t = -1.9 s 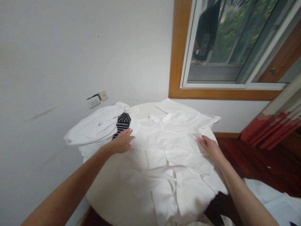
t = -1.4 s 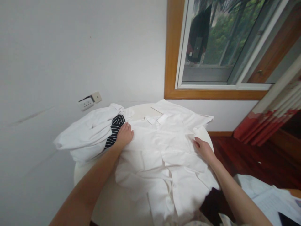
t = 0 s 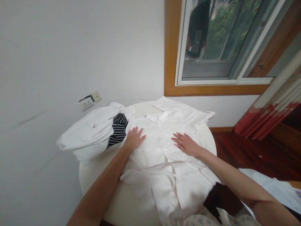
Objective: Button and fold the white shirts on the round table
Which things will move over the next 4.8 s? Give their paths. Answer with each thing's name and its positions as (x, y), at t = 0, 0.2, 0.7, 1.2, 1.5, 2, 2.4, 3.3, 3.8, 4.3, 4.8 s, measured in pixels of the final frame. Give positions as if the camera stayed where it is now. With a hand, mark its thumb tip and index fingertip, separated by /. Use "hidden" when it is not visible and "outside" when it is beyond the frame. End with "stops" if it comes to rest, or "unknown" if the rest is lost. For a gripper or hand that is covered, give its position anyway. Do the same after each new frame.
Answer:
left hand: (144, 136)/(142, 129) (147, 134)/(149, 128) (156, 141)/(157, 133) (158, 144)/(161, 135) (158, 145)/(161, 136) (158, 144)/(160, 137) (158, 145)/(160, 136) (158, 145)/(160, 136) (158, 144)/(160, 137) (141, 128)/(144, 138) (145, 139)/(144, 140)
right hand: (177, 144)/(172, 138) (176, 146)/(171, 139) (176, 146)/(171, 137) (176, 146)/(171, 139) (194, 120)/(191, 115) (212, 114)/(213, 114) (196, 106)/(196, 105) (187, 129)/(187, 130) (189, 137)/(191, 139) (141, 138)/(139, 141) (174, 117)/(170, 117)

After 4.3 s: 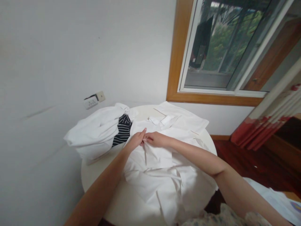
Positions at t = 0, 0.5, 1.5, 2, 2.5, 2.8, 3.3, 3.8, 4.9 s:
left hand: (147, 129)/(148, 140) (149, 141)/(148, 142) (148, 142)/(147, 141) (145, 140)/(147, 140) (146, 140)/(149, 137) (148, 143)/(155, 142) (140, 137)/(137, 144) (141, 140)/(137, 143) (158, 149)/(160, 141)
right hand: (147, 140)/(145, 142) (177, 122)/(173, 122) (186, 119)/(184, 118) (197, 136)/(194, 131) (200, 137)/(198, 135) (191, 137)/(185, 133) (184, 137)/(182, 133) (184, 137)/(182, 133) (182, 124)/(185, 119)

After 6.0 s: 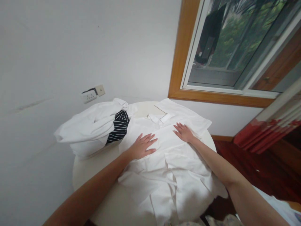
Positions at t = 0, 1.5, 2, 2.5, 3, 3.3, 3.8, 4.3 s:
white button-up shirt: (166, 159) (166, 159) (166, 159) (166, 159) (166, 159) (166, 160) (167, 157) (167, 146)
left hand: (154, 151)/(157, 140) (139, 127)/(134, 121) (145, 133)/(145, 127) (145, 133)/(145, 128) (133, 129)/(128, 125) (130, 130)/(124, 132) (129, 125)/(127, 124) (134, 104)/(131, 106)
right hand: (174, 132)/(173, 126) (183, 127)/(185, 122) (183, 128)/(185, 123) unknown

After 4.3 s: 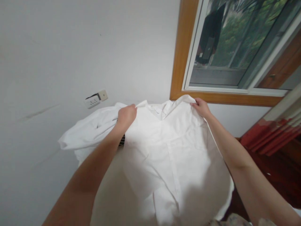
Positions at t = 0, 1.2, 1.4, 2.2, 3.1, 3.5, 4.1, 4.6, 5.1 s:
left hand: (136, 108)/(133, 110) (150, 137)/(151, 132) (149, 136)/(151, 131) (157, 145)/(159, 138) (165, 147)/(166, 138) (159, 151)/(162, 142) (155, 147)/(158, 144) (150, 159)/(150, 159) (156, 179)/(152, 170)
right hand: (191, 104)/(192, 103) (180, 137)/(178, 131) (179, 135)/(177, 130) (163, 143)/(162, 135) (179, 141)/(179, 135) (179, 141)/(179, 135) (157, 190)/(146, 173) (158, 188)/(149, 174) (160, 183)/(153, 170)

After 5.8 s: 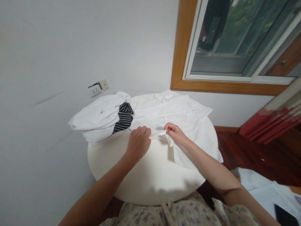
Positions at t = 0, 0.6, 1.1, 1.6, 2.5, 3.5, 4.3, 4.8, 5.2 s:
white button-up shirt: (169, 125) (170, 123) (170, 121) (171, 120) (168, 117) (167, 118) (167, 119) (167, 119) (167, 115)
left hand: (146, 137)/(149, 136) (153, 117)/(154, 114) (156, 133)/(159, 133) (159, 123)/(157, 123) (144, 92)/(145, 94) (136, 112)/(136, 115) (128, 124)/(124, 128) (133, 117)/(132, 118) (128, 106)/(126, 108)
right hand: (165, 133)/(165, 132) (173, 120)/(173, 119) (173, 120)/(173, 118) (173, 119)/(173, 117) (178, 136)/(175, 120) (199, 119)/(198, 120) (202, 127)/(202, 130) (200, 124)/(205, 128) (214, 115)/(215, 116)

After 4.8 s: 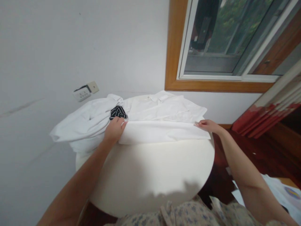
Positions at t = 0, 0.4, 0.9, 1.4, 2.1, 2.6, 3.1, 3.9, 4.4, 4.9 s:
white button-up shirt: (162, 122) (163, 119) (163, 121) (165, 142) stops
left hand: (127, 122)/(125, 124) (120, 112)/(118, 114) (124, 115)/(121, 117) (127, 160)/(131, 159) (154, 165)/(159, 162) (164, 165)/(164, 169) (162, 145)/(162, 134) (157, 175)/(163, 169) (144, 134)/(146, 127) (143, 134)/(143, 126)
right hand: (196, 126)/(201, 130) (210, 117)/(211, 118) (203, 124)/(203, 125) (223, 147)/(207, 143) (173, 153)/(176, 151) (183, 161)/(175, 163) (163, 133)/(162, 127) (163, 135)/(162, 128) (163, 134)/(162, 128) (176, 135)/(177, 127)

